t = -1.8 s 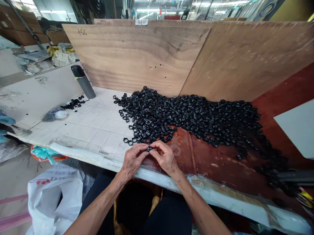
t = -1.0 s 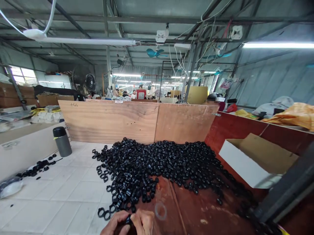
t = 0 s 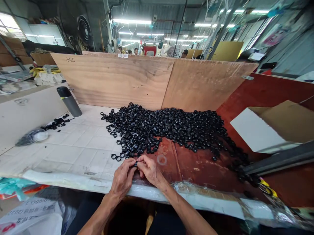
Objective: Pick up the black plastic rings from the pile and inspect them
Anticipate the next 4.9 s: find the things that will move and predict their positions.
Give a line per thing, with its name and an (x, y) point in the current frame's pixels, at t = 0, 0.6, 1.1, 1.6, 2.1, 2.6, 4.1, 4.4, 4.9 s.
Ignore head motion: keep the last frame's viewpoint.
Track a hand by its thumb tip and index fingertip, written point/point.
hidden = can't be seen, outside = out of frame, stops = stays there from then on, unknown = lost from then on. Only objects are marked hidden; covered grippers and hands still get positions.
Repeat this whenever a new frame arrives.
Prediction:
black plastic ring: hidden (128, 160) (132, 163) (135, 162) (136, 164) (137, 166) (135, 161) (134, 163) (137, 166)
left hand: (134, 167)/(137, 163) (127, 165)/(126, 162) (131, 166)/(132, 160) (135, 166)/(134, 160) (134, 168)/(136, 164) (135, 170)/(137, 167) (134, 166)/(132, 162) (134, 166)/(134, 163) (136, 170)/(137, 166)
right hand: (138, 164)/(138, 165) (152, 156)/(152, 149) (142, 161)/(141, 158) (138, 164)/(136, 160) (138, 164)/(137, 163) (139, 160)/(138, 165) (138, 163)/(137, 159) (137, 164)/(136, 161) (138, 160)/(138, 167)

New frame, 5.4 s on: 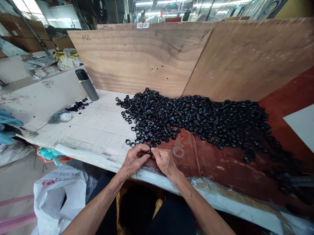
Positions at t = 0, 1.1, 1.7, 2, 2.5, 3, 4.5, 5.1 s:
black plastic ring: (150, 152) (147, 161) hidden hidden hidden hidden hidden hidden
left hand: (149, 155)/(149, 152) (145, 165)/(147, 159) (146, 168)/(147, 164) (147, 149)/(148, 149) (145, 153)/(146, 146) (149, 152)/(149, 147) (151, 154)/(151, 149) (148, 152)/(149, 147)
right hand: (154, 148)/(155, 159) (147, 158)/(150, 163) (155, 149)/(155, 148) (156, 149)/(153, 147) (156, 148)/(155, 146) (154, 150)/(152, 148) (153, 150)/(154, 157) (153, 151)/(155, 160)

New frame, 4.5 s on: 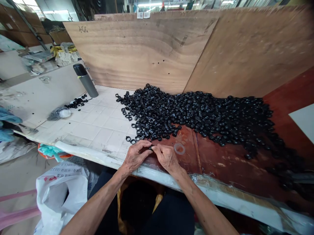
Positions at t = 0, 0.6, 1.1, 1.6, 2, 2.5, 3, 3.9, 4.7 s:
black plastic ring: (133, 142) (133, 142) (133, 142) (133, 142) (142, 147) (145, 150) (144, 151) (142, 146) (144, 145)
left hand: (151, 150)/(151, 146) (149, 149)/(149, 144) (148, 153)/(152, 152) (130, 145)/(124, 137) (146, 152)/(143, 138) (145, 154)/(144, 157) (145, 157)/(144, 160) (143, 150)/(144, 145) (144, 150)/(144, 146)
right hand: (153, 147)/(154, 153) (154, 148)/(155, 156) (152, 149)/(152, 150) (161, 143)/(160, 137) (158, 144)/(158, 143) (155, 147)/(155, 142) (152, 149)/(154, 147) (150, 144)/(149, 141) (147, 145)/(147, 147)

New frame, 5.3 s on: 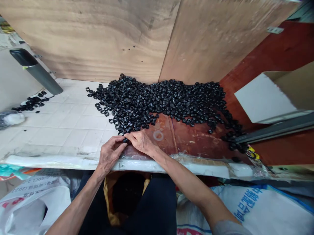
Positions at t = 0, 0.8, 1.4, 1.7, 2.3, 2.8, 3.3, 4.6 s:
black plastic ring: hidden hidden (120, 137) (121, 138) (128, 146) (121, 136) (123, 137) (124, 137)
left hand: (126, 144)/(124, 139) (123, 145)/(124, 140) (122, 139)/(120, 133) (122, 140)/(122, 136) (127, 150)/(131, 145) (124, 140)/(122, 134) (122, 140)/(122, 134) (125, 141)/(125, 136)
right hand: (127, 136)/(129, 143) (126, 142)/(125, 141) (135, 134)/(133, 133) (133, 136)/(131, 129) (146, 131)/(146, 122) (138, 129)/(140, 125) (129, 136)/(129, 132) (126, 137)/(127, 137)

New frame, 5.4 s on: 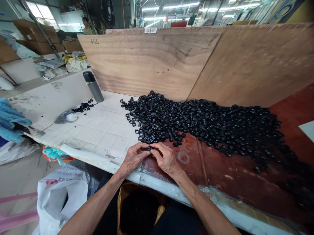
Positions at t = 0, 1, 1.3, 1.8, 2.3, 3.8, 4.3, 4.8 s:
right hand: (153, 150)/(150, 146) (154, 150)/(149, 149) (153, 149)/(152, 143) (154, 148)/(156, 158) (152, 151)/(154, 156) (159, 147)/(159, 144) (154, 152)/(153, 146) (153, 151)/(152, 149)

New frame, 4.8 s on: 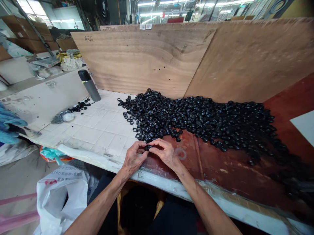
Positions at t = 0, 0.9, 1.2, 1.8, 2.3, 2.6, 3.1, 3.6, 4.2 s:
left hand: (147, 152)/(147, 146) (148, 152)/(150, 146) (148, 152)/(150, 146) (148, 151)/(148, 148) (149, 152)/(149, 148) (148, 150)/(147, 147) (147, 150)/(148, 147) (149, 162)/(147, 165) (150, 150)/(150, 146)
right hand: (150, 148)/(149, 147) (150, 147)/(155, 156) (150, 148)/(154, 155) (151, 148)/(150, 147) (151, 146)/(150, 140) (152, 145)/(155, 155) (150, 149)/(149, 149) (163, 142)/(164, 144) (156, 148)/(152, 145)

